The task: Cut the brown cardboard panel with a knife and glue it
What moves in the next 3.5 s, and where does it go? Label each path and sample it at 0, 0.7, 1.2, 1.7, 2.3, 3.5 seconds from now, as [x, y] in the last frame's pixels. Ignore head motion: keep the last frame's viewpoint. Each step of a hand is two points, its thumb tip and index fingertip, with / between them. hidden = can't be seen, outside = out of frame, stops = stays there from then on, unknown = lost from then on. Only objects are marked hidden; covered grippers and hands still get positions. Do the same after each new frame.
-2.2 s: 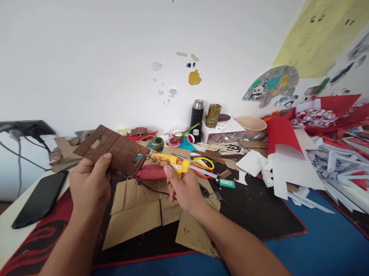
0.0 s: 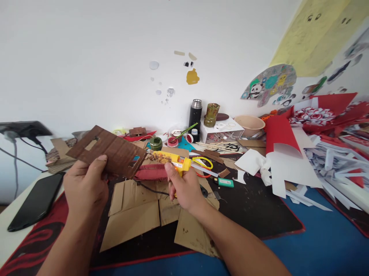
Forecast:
brown cardboard panel with cutouts: hidden [107, 151] [107, 151] [107, 151] hidden [157, 183]
yellow hot glue gun: [174, 162] [174, 162] [173, 162] [173, 162] [171, 163] [180, 156]
right hand: [164, 161]/[170, 179] [164, 161]/[169, 180] [163, 161]/[169, 180] [165, 160]/[169, 179] [162, 163]/[168, 185] [176, 151]/[165, 158]

